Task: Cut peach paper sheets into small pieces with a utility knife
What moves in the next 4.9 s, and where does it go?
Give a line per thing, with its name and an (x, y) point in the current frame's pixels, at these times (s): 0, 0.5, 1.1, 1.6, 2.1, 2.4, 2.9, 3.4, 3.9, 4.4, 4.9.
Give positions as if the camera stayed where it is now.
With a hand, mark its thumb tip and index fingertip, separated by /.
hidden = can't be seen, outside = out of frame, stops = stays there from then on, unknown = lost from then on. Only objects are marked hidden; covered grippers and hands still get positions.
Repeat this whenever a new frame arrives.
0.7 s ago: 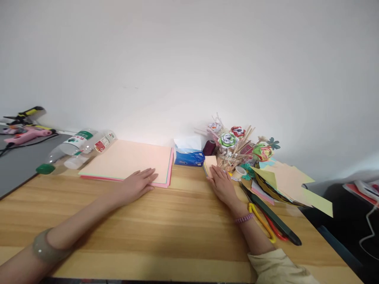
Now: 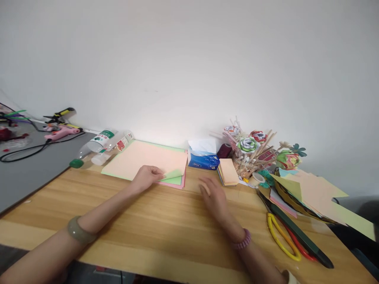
large peach paper sheet: (147, 160) (149, 161) (148, 160) (148, 160) (138, 158) (137, 156) (143, 176) (157, 214) (155, 236) (154, 230) (156, 229)
left hand: (166, 175)/(164, 177) (167, 179)/(161, 180) (166, 177)/(161, 179) (165, 177)/(161, 180) (156, 164)/(152, 168) (145, 158)/(142, 158) (141, 207)/(149, 206) unknown
right hand: (202, 185)/(198, 178) (182, 177)/(177, 175) (178, 179)/(178, 174) (184, 179)/(179, 179) (180, 182)/(175, 178) (168, 191)/(168, 180) (194, 188)/(201, 169) (216, 243)/(207, 236) (205, 240)/(197, 219) (205, 227)/(199, 211) (210, 222)/(207, 225)

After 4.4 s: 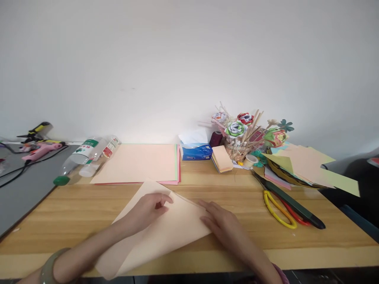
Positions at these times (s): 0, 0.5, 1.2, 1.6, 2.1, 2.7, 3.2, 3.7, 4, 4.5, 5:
large peach paper sheet: (155, 230) (157, 228) (157, 224) (157, 223) (158, 224) (163, 223) (163, 222) stops
left hand: (168, 207)/(172, 205) (165, 201)/(173, 200) (163, 199)/(168, 204) (164, 199)/(168, 203) (165, 199)/(167, 205) (164, 202)/(170, 198) (164, 204)/(167, 198) (163, 206)/(166, 200) stops
right hand: (204, 217)/(197, 202) (209, 212)/(206, 214) (206, 209)/(204, 215) (206, 209)/(204, 214) (204, 213)/(205, 207) (198, 263)/(204, 218) (198, 270)/(205, 220) (208, 269)/(216, 223) (214, 264)/(220, 225) (213, 259)/(221, 227) (217, 255)/(222, 229)

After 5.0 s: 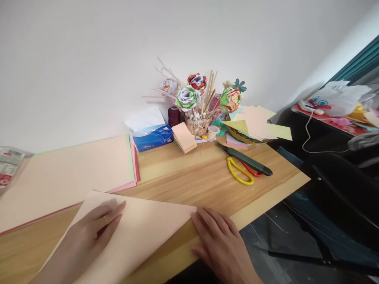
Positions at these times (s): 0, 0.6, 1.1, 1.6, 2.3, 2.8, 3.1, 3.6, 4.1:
large peach paper sheet: (121, 237) (121, 238) (121, 241) (120, 242) (117, 247) (118, 245) (120, 242) (146, 226) (154, 219)
left hand: (118, 220)/(123, 208) (118, 221)/(123, 208) (119, 220)/(123, 208) (118, 221)/(123, 207) (118, 214)/(128, 203) (118, 212)/(129, 202) (123, 208)/(130, 202) (139, 198)/(145, 187) (142, 194)/(151, 184)
right hand: (190, 245)/(192, 215) (175, 270)/(180, 220) (180, 264)/(183, 225) (185, 265)/(197, 217) (176, 261)/(177, 214) (182, 242)/(176, 208) (186, 225)/(180, 196) (198, 186)/(190, 171) (187, 183)/(180, 169)

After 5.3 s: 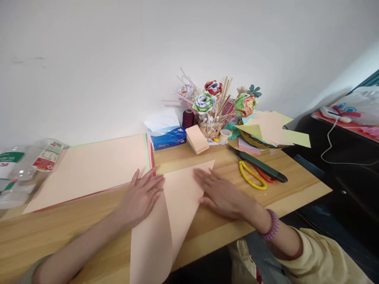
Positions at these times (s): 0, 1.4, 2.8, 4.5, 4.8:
large peach paper sheet: (166, 211) (169, 218) (172, 187) (145, 229) (141, 219)
left hand: (159, 190)/(166, 181) (159, 199)/(170, 185) (164, 245)/(186, 233) unknown
right hand: (197, 201)/(193, 176) (180, 218)/(181, 182) (211, 167)/(216, 155) (161, 208)/(162, 188) (156, 196)/(165, 197)

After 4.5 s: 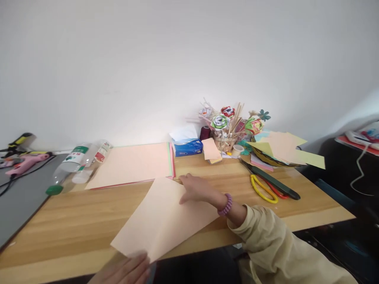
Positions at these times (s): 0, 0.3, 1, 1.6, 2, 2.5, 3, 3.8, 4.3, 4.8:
large peach paper sheet: (166, 218) (166, 206) (188, 217) (186, 213) (183, 192) (182, 189) stops
right hand: (180, 203)/(181, 188) (178, 190)/(185, 192) (219, 202)/(208, 202) (215, 210)/(202, 203) (207, 197)/(207, 203) (205, 193)/(212, 202) stops

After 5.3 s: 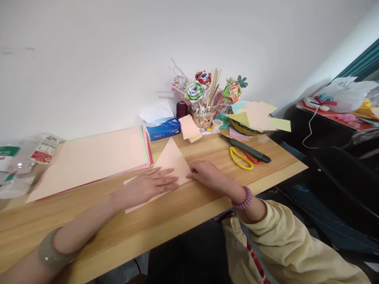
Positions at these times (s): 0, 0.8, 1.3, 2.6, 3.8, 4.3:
large peach paper sheet: (166, 171) (163, 171) (164, 173) (166, 174) (186, 171) (187, 170)
dark green utility knife: (247, 149) (247, 149) (247, 149) (247, 149) (249, 180) (248, 237)
left hand: (164, 189)/(180, 186) (163, 191)/(179, 185) (135, 202)/(159, 196) (124, 210)/(144, 205) (202, 183)/(200, 169) (208, 208)/(207, 176)
right hand: (187, 175)/(193, 179) (188, 191)/(183, 176) (184, 210)/(181, 180) (206, 185)/(202, 170) (255, 193)/(252, 169) (268, 261)/(246, 229)

